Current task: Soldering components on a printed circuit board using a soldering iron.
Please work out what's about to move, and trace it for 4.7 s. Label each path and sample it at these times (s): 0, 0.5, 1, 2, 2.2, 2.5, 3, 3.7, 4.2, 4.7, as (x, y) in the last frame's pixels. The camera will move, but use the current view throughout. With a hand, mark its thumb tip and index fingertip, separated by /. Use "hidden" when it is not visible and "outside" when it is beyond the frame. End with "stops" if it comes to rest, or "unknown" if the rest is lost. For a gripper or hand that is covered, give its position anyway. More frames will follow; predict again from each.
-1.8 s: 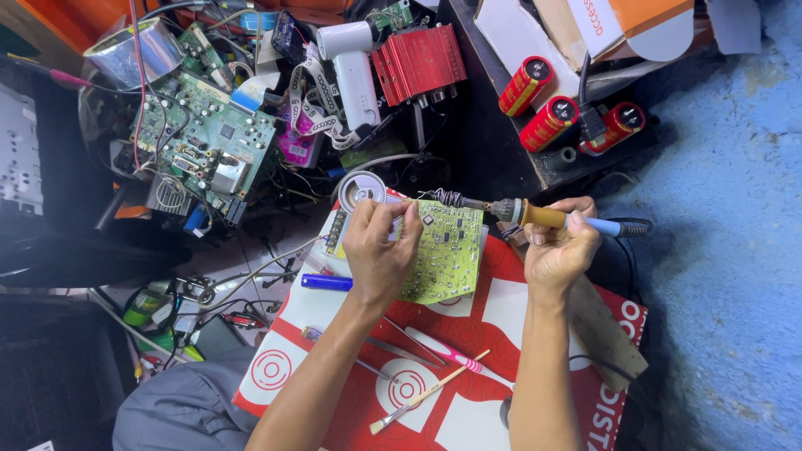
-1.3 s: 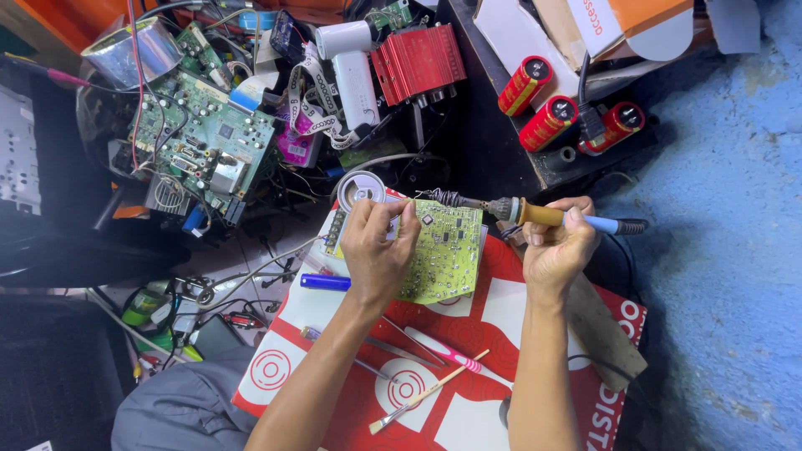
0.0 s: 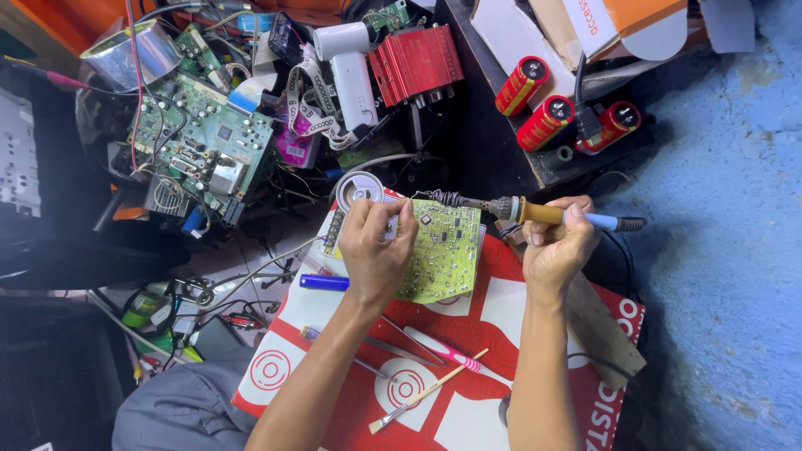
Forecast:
soldering iron with blue and tan handle: (535, 212) (537, 212) (537, 212) (540, 207) (539, 203) (536, 197) (553, 206) (544, 199) (538, 199) (552, 208)
short thin wire: (410, 197) (411, 196) (412, 197) (410, 198) (410, 197) (402, 188) (414, 193) (395, 192) (395, 191) (395, 198)
left hand: (403, 204)/(407, 208) (402, 203)/(408, 208) (404, 204)/(408, 211) (399, 206)/(405, 206) (395, 209)/(402, 204) (389, 204)/(395, 196) (387, 204)/(406, 193) (387, 202)/(388, 204) (385, 198)/(381, 198) (380, 202)/(379, 203)
right hand: (574, 205)/(551, 204) (575, 203)/(551, 204) (577, 202)/(551, 205) (580, 197)/(555, 192) (579, 197)/(554, 190) (574, 195)/(553, 188) (601, 198)/(566, 194) (588, 187)/(554, 187) (584, 189)/(555, 184) (596, 203)/(575, 198)

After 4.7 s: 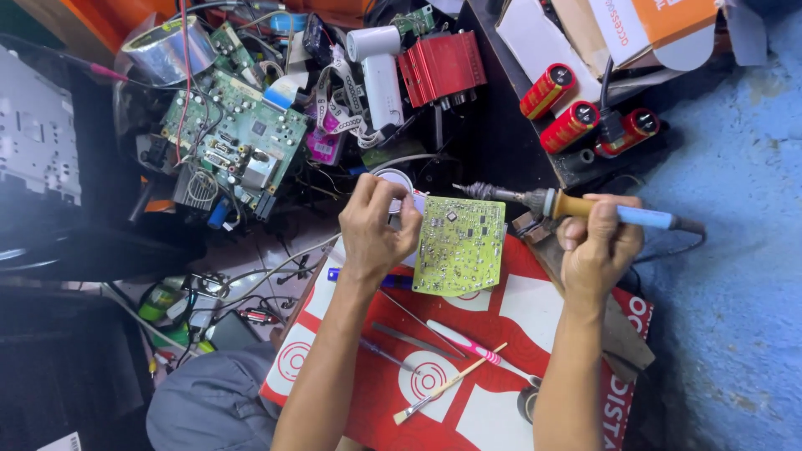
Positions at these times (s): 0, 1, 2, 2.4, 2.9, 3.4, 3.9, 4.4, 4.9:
soldering iron with blue and tan handle: (568, 205) (544, 218) (541, 219) (543, 220) (563, 215) (511, 206) (508, 199) (498, 194) (494, 191)
short thin wire: (420, 194) (435, 233) (428, 240) (431, 239) hidden hidden hidden hidden hidden
left hand: (405, 198)/(405, 199) (427, 239)/(417, 238) (415, 244)/(412, 242) (416, 242)/(409, 240) (417, 227)/(407, 226) (389, 187)/(385, 198) (392, 193)/(388, 202) (369, 177)/(365, 184) (386, 184)/(381, 192)
right hand: (610, 201)/(589, 197) (580, 196)/(559, 207) (577, 198)/(557, 209) (582, 198)/(561, 208) (607, 199)/(580, 202) (526, 228)/(526, 203) (485, 232)/(490, 218) (450, 251)/(482, 219) (444, 263)/(479, 215)

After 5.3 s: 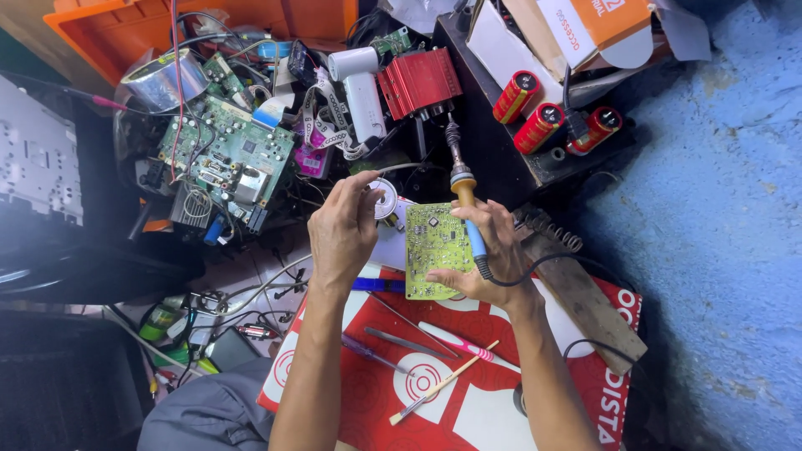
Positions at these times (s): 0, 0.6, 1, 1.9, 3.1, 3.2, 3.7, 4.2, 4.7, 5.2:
left hand: (377, 188)/(379, 174) (398, 220)/(397, 220) (394, 231)/(399, 227) (383, 237)/(395, 227) (378, 234)/(387, 227) (377, 238)/(387, 229) (377, 239)/(389, 228) (378, 234)/(381, 224) (386, 243)/(388, 232) (393, 246)/(397, 232)
right hand: (425, 279)/(452, 216) (429, 265)/(454, 212) (437, 259)/(465, 207) stops

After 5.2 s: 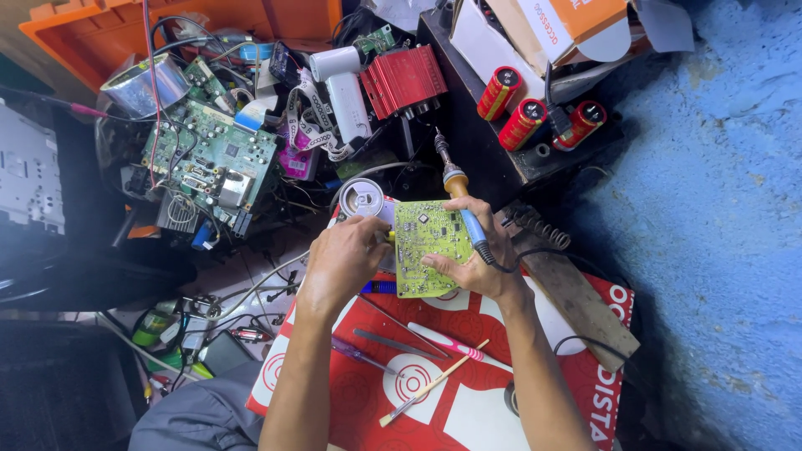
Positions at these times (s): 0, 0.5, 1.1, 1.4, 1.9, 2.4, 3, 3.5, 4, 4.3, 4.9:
left hand: (384, 246)/(388, 232) (386, 245)/(389, 238) (384, 244)/(385, 236) (384, 244)/(385, 234) (383, 248)/(389, 236) (383, 250)/(385, 234) (380, 252)/(378, 232) (371, 243)/(371, 236) (378, 238)/(383, 230) (381, 235)/(386, 229) (382, 241)/(386, 235)
right hand: (426, 260)/(452, 208) (426, 259)/(451, 206) (426, 258)/(451, 207) (425, 258)/(451, 207) (425, 260)/(450, 208) (423, 257)/(445, 207) (424, 256)/(446, 205) (425, 259)/(446, 207) (426, 253)/(449, 206) (427, 251)/(449, 207) (432, 239)/(455, 207)

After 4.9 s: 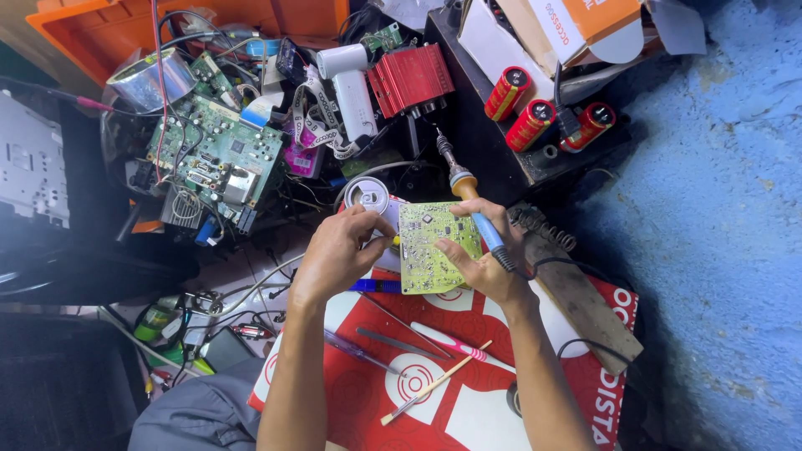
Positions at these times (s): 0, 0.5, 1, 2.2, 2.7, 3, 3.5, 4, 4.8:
soldering iron with blue and tan handle: (467, 192) (462, 193) (459, 198) (503, 218) (501, 225) (500, 226) (498, 224) (500, 226) (509, 224)
short thin wire: hidden (421, 233) (431, 235) (402, 232) (403, 231) (404, 232) (403, 231) (402, 232) hidden
left hand: (386, 242)/(389, 236) (407, 227)/(413, 226) (425, 233)/(426, 235) (396, 237)/(390, 236) stops
right hand: (436, 240)/(460, 209) (431, 242)/(459, 212) (433, 239)/(457, 214) (537, 213)/(519, 206) (539, 215)/(515, 215) (539, 212)/(514, 213) (520, 205)/(510, 213) (524, 208)/(510, 215) (538, 209)/(524, 216)

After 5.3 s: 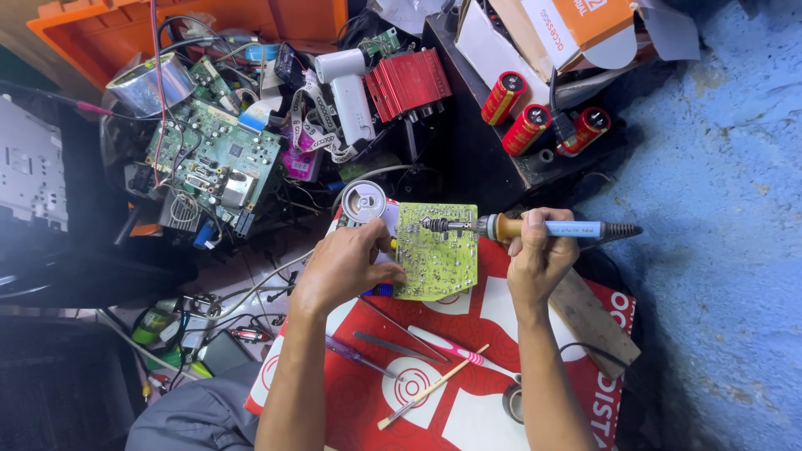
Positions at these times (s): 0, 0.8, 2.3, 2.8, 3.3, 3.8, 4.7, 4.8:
soldering iron with blue and tan handle: (508, 227) (510, 229) (510, 227) (474, 203) (450, 203) (460, 202) stops
left hand: (396, 273)/(385, 250) (397, 272)/(386, 255) (392, 251)/(390, 238) (394, 243)/(403, 240) (396, 247)/(398, 244) (400, 238)/(402, 235) (404, 229)/(407, 222) (401, 227)/(407, 222)
right hand: (536, 212)/(523, 218) (537, 214)/(525, 221) (539, 213)/(525, 218) (478, 229)/(476, 211) (444, 232)/(437, 219) (453, 228)/(448, 218) stops

